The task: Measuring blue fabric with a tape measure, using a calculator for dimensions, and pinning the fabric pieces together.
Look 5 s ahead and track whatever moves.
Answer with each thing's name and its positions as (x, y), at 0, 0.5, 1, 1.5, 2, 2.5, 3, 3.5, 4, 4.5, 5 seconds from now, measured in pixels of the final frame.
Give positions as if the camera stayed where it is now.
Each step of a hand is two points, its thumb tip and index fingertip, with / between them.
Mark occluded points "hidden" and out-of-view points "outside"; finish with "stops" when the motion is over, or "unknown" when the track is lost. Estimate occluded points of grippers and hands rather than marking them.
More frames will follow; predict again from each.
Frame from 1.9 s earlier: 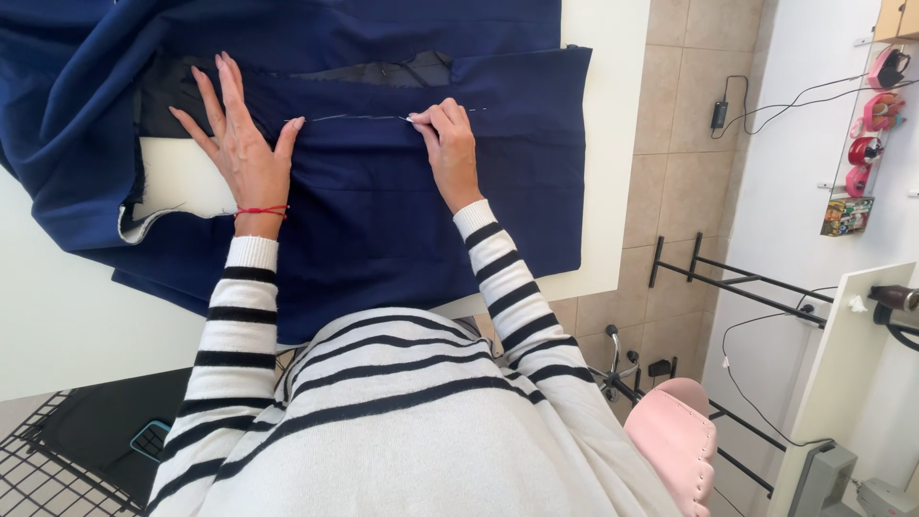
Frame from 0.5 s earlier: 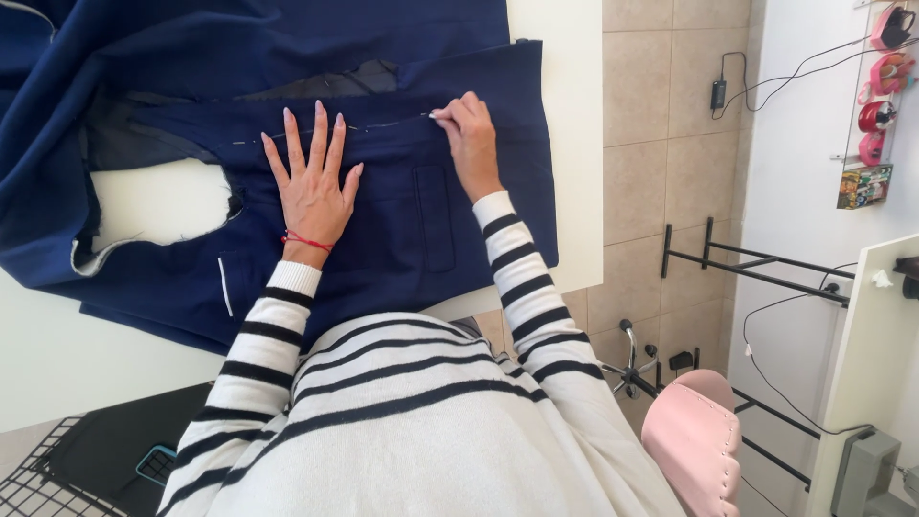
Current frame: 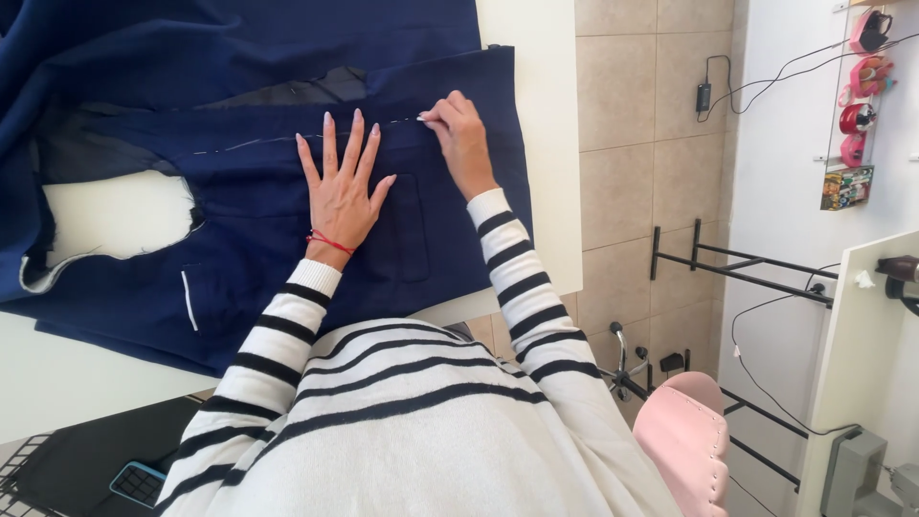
navy blue jacket: (258, 155) (258, 155) (258, 155) (233, 162) (237, 179) (238, 168) (253, 155) (255, 152) (243, 161) (230, 157) (234, 152)
white tailor's chalk: (424, 116) (485, 105) (526, 93) (515, 37) stops
pair of sewing pins: hidden hidden hidden hidden hidden hidden (414, 118) (406, 125) (403, 26) stops
silver sewing pin: (201, 152) (201, 152) (201, 152) (201, 152) (201, 152) (201, 152) (201, 152) (201, 152) (201, 152) (201, 152) (227, 183)
left hand: (397, 176)/(377, 124) (398, 175)/(379, 124) (399, 177)/(379, 125) (211, 144)/(200, 124) (343, 150)/(330, 114) (329, 152)/(329, 123) (407, 139)/(390, 82) (403, 136)/(388, 108) (349, 158)/(335, 124) (215, 195)/(197, 145) (237, 177)/(228, 152)
right hand: (426, 118)/(427, 124) (487, 107)/(492, 112) (527, 94)/(529, 97) (519, 25)/(528, 12) (361, 154)/(360, 152) (333, 156)/(344, 155) (417, 120)/(422, 124) (413, 126)/(418, 131) (407, 34)/(412, 39) (233, 172)/(236, 174) (227, 186)/(235, 175)

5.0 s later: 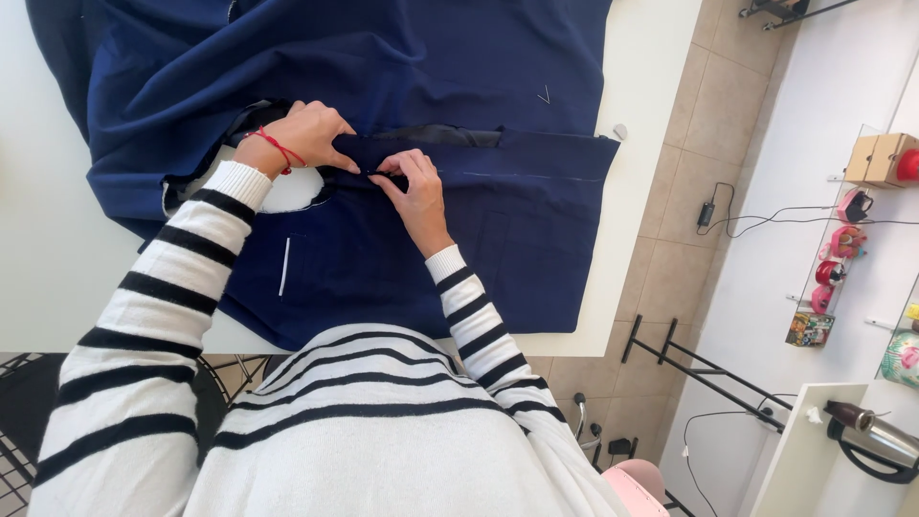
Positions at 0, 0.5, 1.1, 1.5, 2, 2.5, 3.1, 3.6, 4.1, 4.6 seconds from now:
navy blue jacket: (359, 144) (356, 148) (369, 144) (360, 174) (360, 148) (368, 186) (364, 194) (381, 186) (343, 122) (343, 122)
silver sewing pin: (370, 174) (426, 156) (540, 103) stops
left hand: (357, 167)/(353, 142) (359, 163)/(355, 144) (389, 254)/(407, 225) (346, 297)/(356, 262) (358, 184)/(346, 179) (314, 184)/(337, 195) (208, 219)/(236, 204) (249, 248)/(262, 240) (429, 331)/(450, 325) (484, 381)/(501, 372)
right hand: (370, 176)/(382, 170) (423, 153)/(435, 156) (521, 223)/(538, 196) (484, 322)/(503, 293) (540, 209)/(546, 195) (550, 214)/(549, 201) (601, 226)/(590, 215) (585, 251)/(574, 238) (593, 327)/(593, 316) (617, 155)/(634, 136)

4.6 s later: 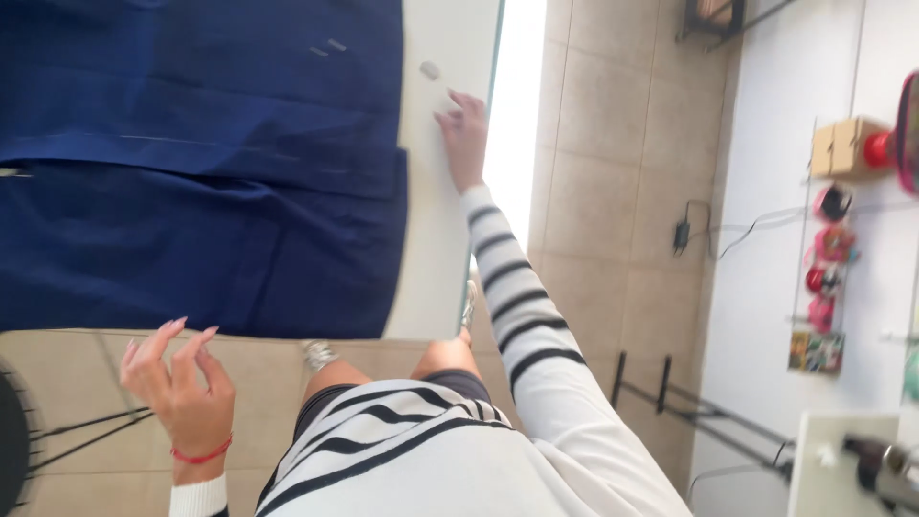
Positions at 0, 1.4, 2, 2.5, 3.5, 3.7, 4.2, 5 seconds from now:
navy blue jacket: (194, 151) (194, 151) (194, 151) (194, 151) outside outside outside outside
white tailor's chalk: (429, 69) hidden hidden outside outside outside outside outside
left hand: (187, 345)/(210, 332) outside outside outside outside outside outside outside
right hand: (438, 114)/(449, 91) outside outside outside outside outside outside outside

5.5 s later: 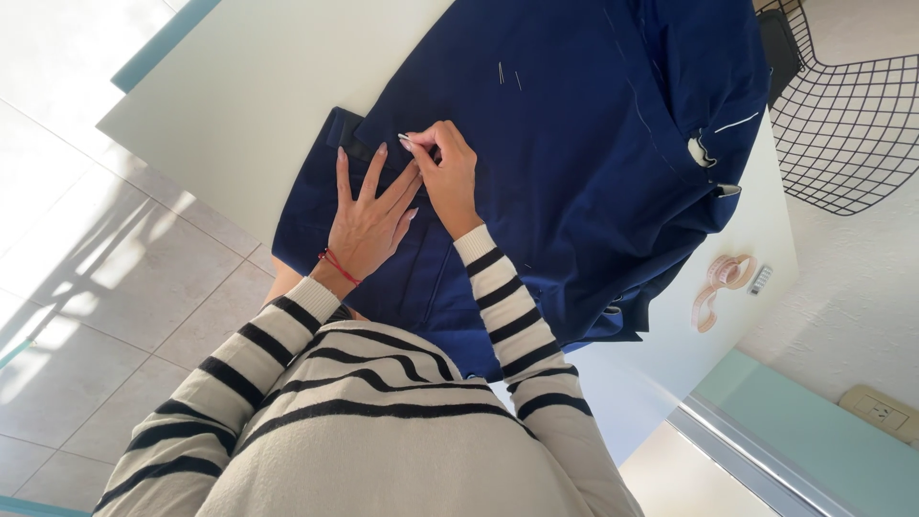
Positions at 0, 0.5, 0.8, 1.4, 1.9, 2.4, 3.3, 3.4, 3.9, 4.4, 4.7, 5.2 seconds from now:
white tailor's chalk: (405, 139) (463, 146) (436, 175) (460, 198) (482, 223) (495, 237) (519, 259) (515, 254) (535, 275) (556, 302) (558, 316) (554, 318)
left hand: (416, 203)/(423, 167) (417, 199)/(414, 157) (424, 193)/(437, 154) (425, 194)/(439, 155) (434, 227)/(479, 208) (437, 224)/(480, 207) (495, 269)/(524, 258) (493, 268)/(520, 258) (510, 297)/(539, 277) (509, 291)/(531, 276) (513, 304)/(544, 291) (511, 297)/(540, 284)
right hand: (401, 139)/(412, 141) (463, 146)/(470, 144) (438, 176)/(442, 174) (461, 200)/(463, 203) (481, 224)/(486, 225) (495, 241)/(498, 242) (520, 260)/(524, 259) (516, 256)/(519, 255) (534, 276)/(540, 274) (556, 305)/(559, 305) (559, 317)/(562, 318) (556, 317)/(559, 317)

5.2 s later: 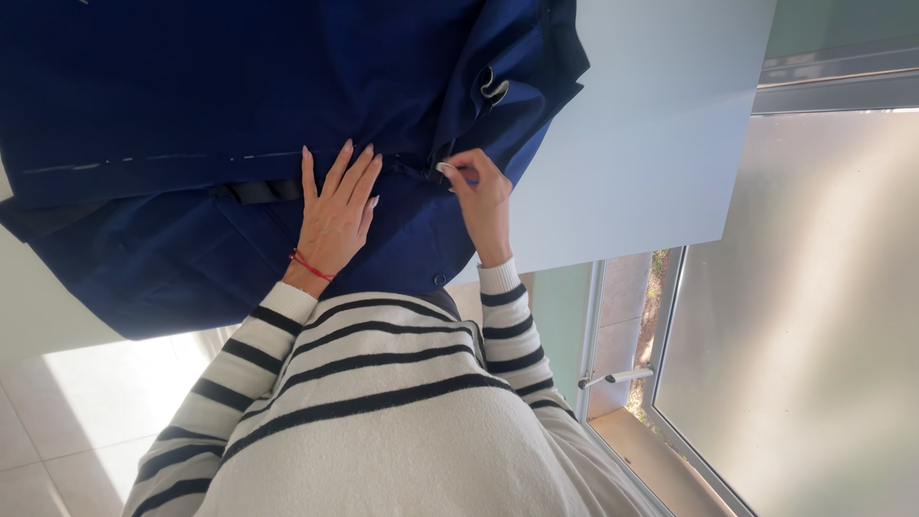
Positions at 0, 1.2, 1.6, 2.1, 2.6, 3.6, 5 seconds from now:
navy blue jacket: (280, 144) (284, 131) (290, 139) (290, 129) (293, 127) (297, 118) (287, 127)
white tailor's chalk: (444, 168) hidden hidden hidden hidden hidden (450, 218)
silver sewing pin: hidden hidden hidden hidden (368, 101) (200, 47) (131, 25)
left hand: (375, 192)/(383, 155) (380, 127)/(373, 106) (353, 82)/(351, 117) (366, 100)/(356, 122) (364, 86)/(362, 109) (329, 129)/(327, 125) (344, 141)/(332, 107)
right hand: (443, 166)/(449, 162) (404, 94)/(405, 40) (396, 117)/(392, 108) (377, 122)/(377, 101) (367, 121)/(366, 111) (197, 44)/(200, 49) (364, 124)/(360, 120)

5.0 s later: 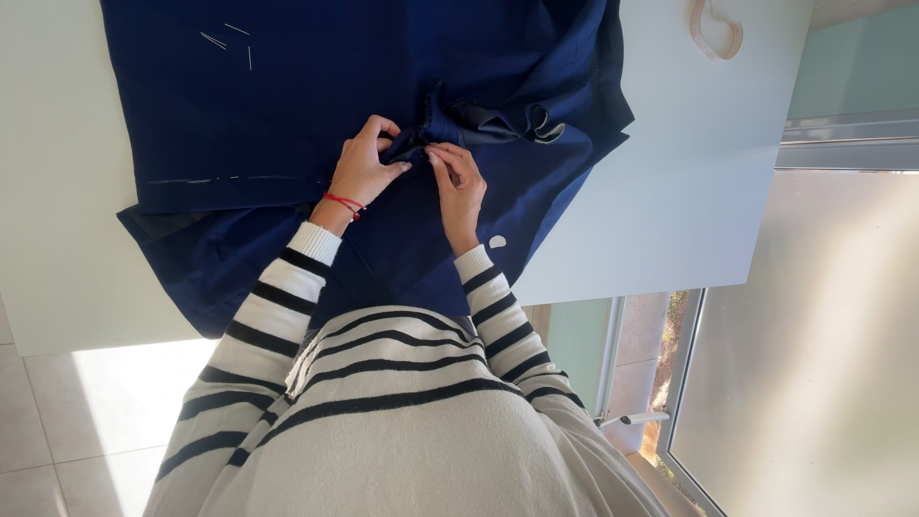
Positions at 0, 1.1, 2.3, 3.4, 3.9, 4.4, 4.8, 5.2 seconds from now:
navy blue jacket: (366, 151) (362, 146) (360, 146) (371, 128) (368, 135) (356, 128) stops
silver sewing pin: (427, 149) (448, 143) (293, 71) stops
silver sewing pin: hidden hidden (312, 165) (320, 176) (315, 167) (274, 89) (258, 78) (258, 78)
left hand: (408, 167)/(401, 136) (404, 168)/(395, 140) (286, 179)/(296, 174) (309, 171)/(301, 183) (302, 170)/(294, 182) (273, 186)/(283, 176) (212, 199)/(193, 174) (205, 182)/(197, 177)
right hand: (432, 153)/(429, 149) (461, 140)/(459, 138) (321, 166)/(313, 158) (322, 179)/(321, 170) (317, 169)/(320, 165) (269, 83)/(279, 87) (212, 156)/(206, 148) (232, 184)/(221, 159)

